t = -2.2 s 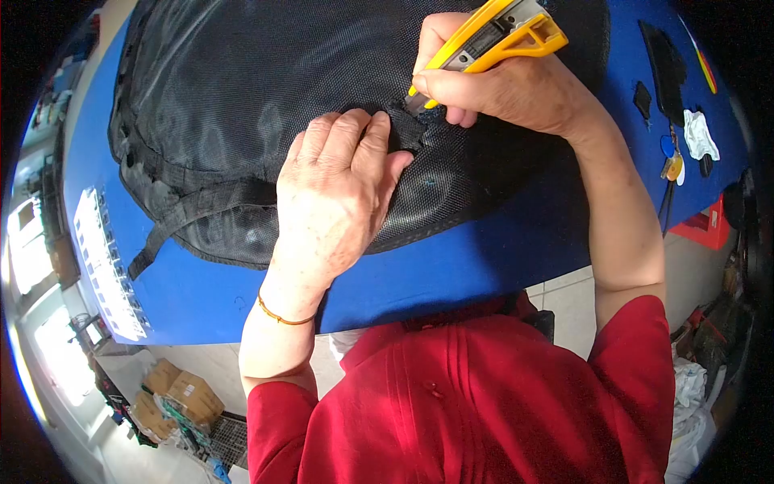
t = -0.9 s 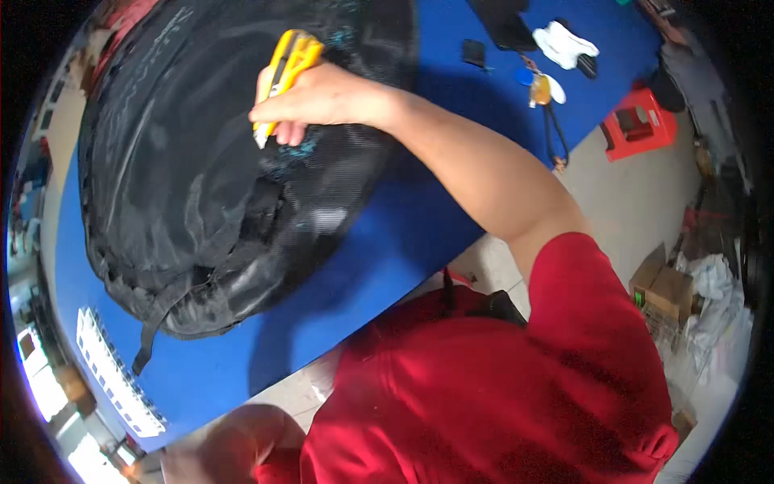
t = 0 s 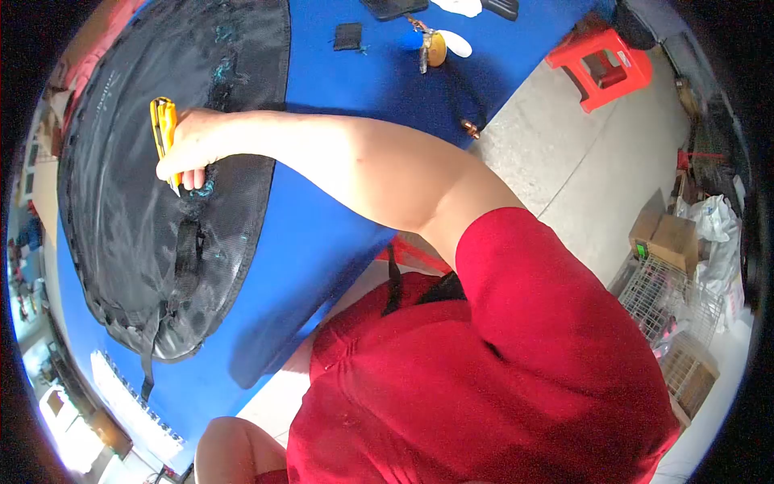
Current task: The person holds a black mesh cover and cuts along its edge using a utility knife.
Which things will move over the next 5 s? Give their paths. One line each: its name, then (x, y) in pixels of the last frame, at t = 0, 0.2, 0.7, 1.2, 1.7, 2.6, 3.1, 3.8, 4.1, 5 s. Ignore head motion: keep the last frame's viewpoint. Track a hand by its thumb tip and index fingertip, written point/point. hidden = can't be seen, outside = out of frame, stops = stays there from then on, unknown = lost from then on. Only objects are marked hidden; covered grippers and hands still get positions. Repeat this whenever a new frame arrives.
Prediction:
yellow utility knife: (164, 136) (164, 134) (163, 137) (176, 131) (175, 131) (178, 127) (177, 130) (180, 154) (180, 161) (181, 161)
black mesh cover with strap: (163, 188) (163, 188) (163, 188) (163, 188) (167, 208) (168, 210) (177, 213) (181, 222) stops
left hand: (230, 351)/(232, 346) (227, 347)/(229, 343) (210, 342)/(214, 347) (155, 370)/(157, 364) (178, 314)/(167, 306) (195, 259)/(187, 227) (201, 268)/(194, 249) (200, 271)/(193, 238) stops
right hand: (159, 181)/(174, 180) (158, 180)/(173, 181) (158, 181)/(173, 183) (159, 172)/(171, 174) (158, 168)/(169, 169) (161, 163)/(169, 164) (162, 167)/(174, 166) (175, 197)/(181, 197) (185, 213)/(182, 209) (185, 209)/(191, 201)

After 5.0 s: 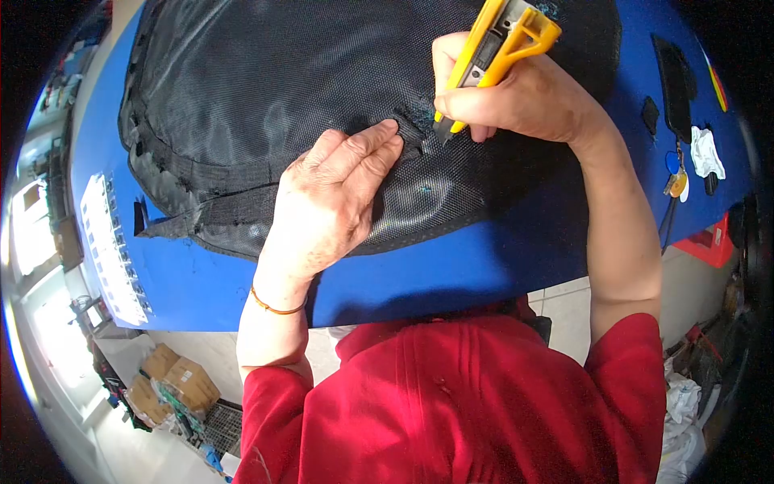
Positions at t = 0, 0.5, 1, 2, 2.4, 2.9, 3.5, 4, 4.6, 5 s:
yellow utility knife: (491, 54) (489, 52) (481, 47) (482, 55) (488, 55) (494, 53) (495, 48) (483, 48) (489, 33) (492, 35)
left hand: (363, 172)/(399, 142) (368, 172)/(395, 147) (373, 178)/(385, 165) (369, 182)/(380, 162) (369, 182)/(380, 162) (368, 181)/(379, 161) (368, 182)/(377, 163) stops
right hand: (441, 105)/(453, 102) (423, 87)/(432, 85) (409, 64)/(419, 65) (422, 100)/(415, 94) (427, 97)/(430, 97) (431, 94)/(437, 93) (428, 83)/(436, 85) (413, 70)/(423, 70) (427, 56)/(431, 64) (431, 53)/(433, 66)

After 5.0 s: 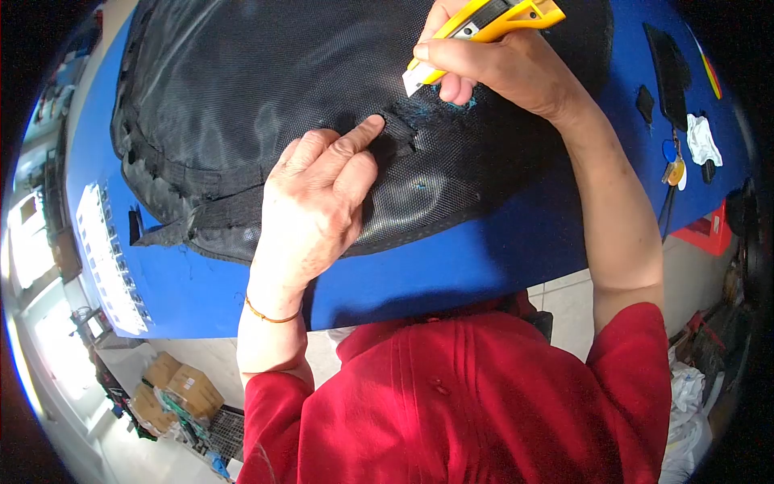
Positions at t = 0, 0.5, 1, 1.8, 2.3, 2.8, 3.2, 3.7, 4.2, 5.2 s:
yellow utility knife: (484, 27) (479, 48) (479, 53) (488, 48) (471, 49) (477, 45) (469, 49) (473, 46) (472, 48) (466, 49)
left hand: (358, 169)/(366, 162) (356, 172)/(363, 166) (356, 170)/(362, 165) (356, 169)/(362, 166) (356, 172)/(360, 167) (356, 186)/(361, 171) (382, 177)/(380, 153) (369, 170)/(387, 139) stops
right hand: (422, 47)/(426, 59) (410, 88)/(420, 93) (412, 99)/(424, 93) (426, 101)/(442, 99) (404, 96)/(413, 91) (404, 82)/(417, 82) (400, 84)/(409, 81) (400, 79)/(414, 79) (403, 87)/(418, 89) (394, 82)/(406, 78)

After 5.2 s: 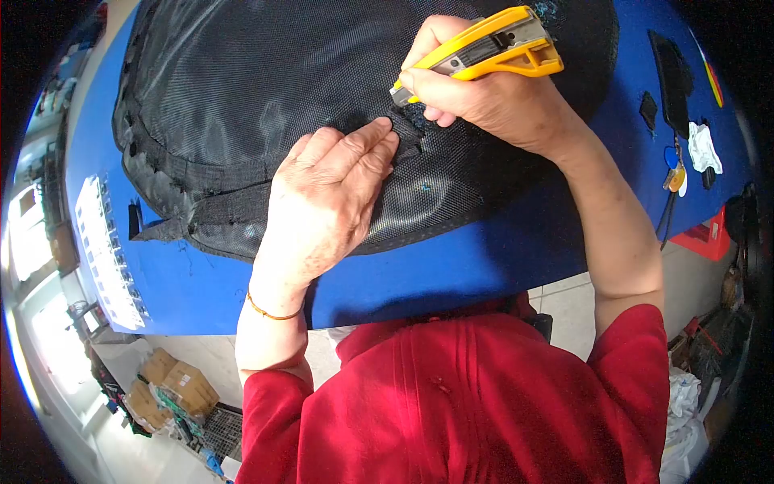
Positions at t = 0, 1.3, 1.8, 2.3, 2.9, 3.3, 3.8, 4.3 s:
yellow utility knife: (479, 52) (487, 52) (489, 52) (495, 50) (495, 28) stops
right hand: (406, 82)/(418, 78) (419, 99)/(432, 97) (422, 96)/(435, 97) (431, 87)/(440, 92) (437, 45)/(437, 52) stops

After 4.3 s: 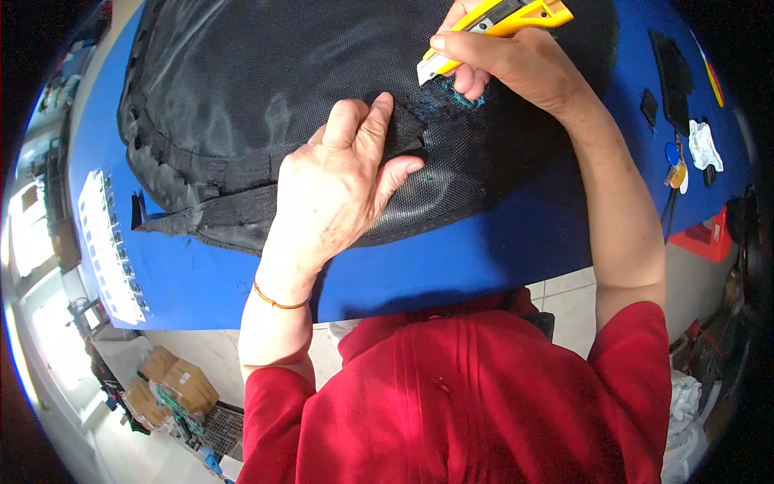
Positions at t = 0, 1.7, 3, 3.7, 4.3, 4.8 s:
yellow utility knife: (493, 22) (483, 48) (488, 48) (495, 48) stops
right hand: (442, 42)/(437, 44) (413, 76)/(424, 78) (418, 78)/(434, 82) (426, 81)/(439, 86) (434, 83)/(448, 85) (432, 80)/(448, 85)

